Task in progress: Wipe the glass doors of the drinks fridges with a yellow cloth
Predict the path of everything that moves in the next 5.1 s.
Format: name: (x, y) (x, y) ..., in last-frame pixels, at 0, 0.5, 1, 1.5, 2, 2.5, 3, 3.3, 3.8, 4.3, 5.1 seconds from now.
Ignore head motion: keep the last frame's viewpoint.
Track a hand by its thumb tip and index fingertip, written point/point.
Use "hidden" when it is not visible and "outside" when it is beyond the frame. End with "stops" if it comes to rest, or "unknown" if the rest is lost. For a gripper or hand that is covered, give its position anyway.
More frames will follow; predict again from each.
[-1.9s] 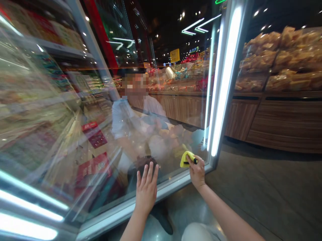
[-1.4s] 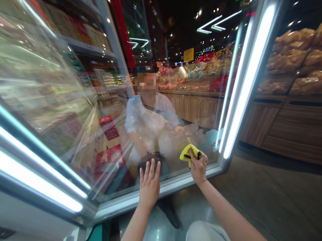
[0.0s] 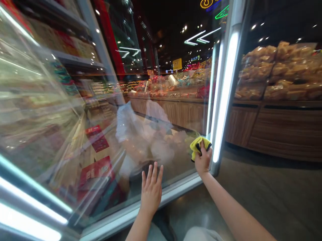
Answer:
yellow cloth with black trim: (200, 147) (207, 134) (195, 131) (193, 144) (202, 120) (195, 121) (168, 135) (172, 126) (168, 133) (140, 140) (115, 170)
left hand: (158, 183)/(163, 167) (174, 167)/(181, 154) (176, 159)/(183, 145) (177, 157)/(186, 144) (176, 158)/(185, 145) (168, 157)/(175, 142) (143, 159)/(145, 141) (132, 161)/(131, 142) (118, 172)/(112, 152) (104, 186)/(95, 167) (81, 199)/(67, 179)
right hand: (198, 153)/(200, 142) (206, 140)/(210, 130) (201, 138)/(197, 126) (199, 146)/(192, 138) (202, 128)/(202, 117) (197, 131)/(197, 119) (175, 141)/(169, 132) (175, 134)/(173, 123) (169, 142)/(167, 129) (149, 148)/(139, 137) (112, 179)/(108, 179)

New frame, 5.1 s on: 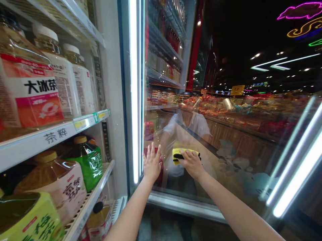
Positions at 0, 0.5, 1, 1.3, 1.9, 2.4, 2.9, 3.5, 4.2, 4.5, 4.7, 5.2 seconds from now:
yellow cloth with black trim: (183, 155) (175, 143) (166, 138) (160, 139) (156, 139) (157, 132) (165, 136) (188, 127) (204, 129) (227, 114) (222, 131) (246, 131)
left hand: (160, 161)/(161, 145) (149, 163)/(150, 147) (146, 165)/(145, 147) (144, 165)/(143, 148) (143, 165)/(140, 148) (145, 158)/(139, 142) (149, 152)/(144, 134) (164, 144)/(161, 125) (184, 140)/(184, 121) (189, 139)/(191, 119) (194, 138)/(199, 118) (208, 137)/(216, 117)
right hand: (180, 160)/(177, 159) (172, 151)/(169, 149) (162, 145)/(159, 142) (158, 145)/(148, 142) (149, 149)/(144, 147) (150, 141)/(143, 134) (160, 141)/(151, 136) (185, 134)/(174, 132) (203, 136)/(194, 129) (224, 124)/(220, 112) (219, 136)/(211, 130) (246, 137)/(237, 128)

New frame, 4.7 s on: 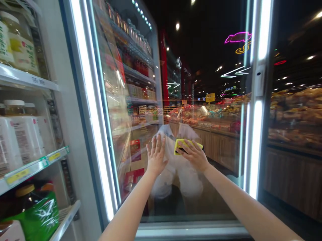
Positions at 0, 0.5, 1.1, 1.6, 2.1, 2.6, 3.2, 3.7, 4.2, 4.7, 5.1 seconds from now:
yellow cloth with black trim: (186, 147) (206, 143) (226, 131) (240, 123) (228, 118) (202, 120) (192, 129) (169, 129) (147, 137) (130, 134) (113, 132)
left hand: (165, 158)/(164, 139) (178, 154)/(179, 135) (189, 150)/(194, 135) (195, 149)/(200, 135) (193, 142)/(197, 127) (178, 140)/(180, 123) (158, 146)/(157, 128) (145, 150)/(141, 131) (136, 159)/(123, 141) (128, 167)/(118, 150) (124, 174)/(118, 155)
right hand: (185, 152)/(176, 148) (208, 148)/(198, 141) (227, 140)/(228, 128) (243, 132)/(241, 122) (228, 128)/(227, 117) (202, 127)/(200, 116) (194, 134)/(187, 128) (171, 135)/(163, 129) (146, 141)/(137, 137) (128, 141)/(119, 137) (108, 137)/(98, 135)

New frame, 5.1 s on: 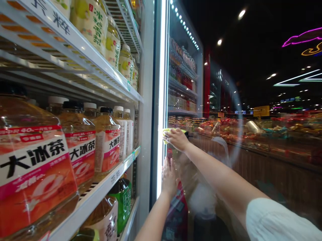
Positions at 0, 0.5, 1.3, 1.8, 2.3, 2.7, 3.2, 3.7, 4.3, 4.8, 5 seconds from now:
yellow cloth with black trim: (172, 135) (182, 121) (222, 112) (273, 104) outside outside outside outside (291, 85) (255, 88) (229, 104)
left hand: (176, 178)/(173, 158) (181, 160)/(173, 143) (207, 144)/(202, 124) (237, 142)/(238, 120) (257, 139)/(268, 118) (271, 139)/(288, 118) (270, 133)/(283, 111) (258, 133)/(266, 109) (228, 130)/(232, 108) (208, 130)/(208, 109) (206, 133)/(206, 112)
right hand: (169, 139)/(161, 135) (180, 128)/(173, 122) (223, 122)/(214, 114) (276, 117)/(270, 102) outside outside outside outside/(319, 97) (295, 101)/(282, 85) (260, 102)/(248, 87) (236, 112)/(222, 104)

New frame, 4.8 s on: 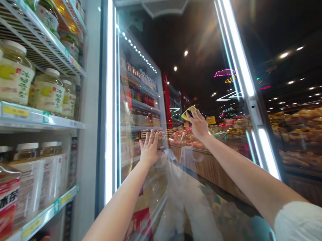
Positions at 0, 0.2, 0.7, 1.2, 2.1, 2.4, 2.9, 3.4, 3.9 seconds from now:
yellow cloth with black trim: (190, 114) (174, 127) (160, 132) (142, 132) (127, 121) (140, 125) (154, 125) (184, 112) (213, 104)
left hand: (162, 152)/(159, 132) (160, 155)/(157, 135) (150, 158)/(145, 138) (146, 163)/(141, 143) (144, 165)/(140, 146) (144, 164)/(140, 145) (143, 159)/(138, 143) (180, 144)/(179, 129) (205, 128)/(208, 115)
right hand: (194, 123)/(185, 113) (180, 133)/(169, 127) (162, 137)/(152, 133) (141, 137)/(132, 134) (128, 125)/(120, 122) (138, 129)/(132, 123) (157, 130)/(150, 125) (188, 120)/(181, 111) (212, 112)/(210, 100)

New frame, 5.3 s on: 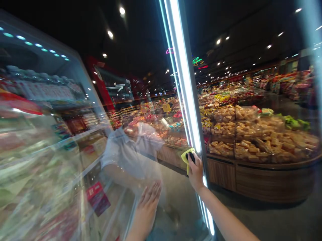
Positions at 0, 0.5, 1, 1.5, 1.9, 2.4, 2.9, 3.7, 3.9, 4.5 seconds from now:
yellow cloth with black trim: (188, 158) (179, 162) (157, 178) (147, 186) (144, 184) (128, 197) (127, 210) (88, 240) (96, 229) outside
left hand: (153, 202)/(164, 186) (152, 210)/(157, 189) (134, 218)/(140, 194) (133, 226)/(134, 205) (170, 194)/(161, 176) (150, 201)/(145, 186) (136, 212)/(139, 197) (110, 233)/(98, 223) (111, 233)/(108, 219) outside
right hand: (191, 165)/(186, 155) (183, 171)/(179, 160) (165, 183)/(158, 178) (151, 195)/(146, 184) (178, 173)/(168, 164) (168, 188)/(165, 182) (155, 196)/(151, 189) (137, 216)/(125, 211) (129, 221)/(116, 215) (124, 223)/(103, 224)

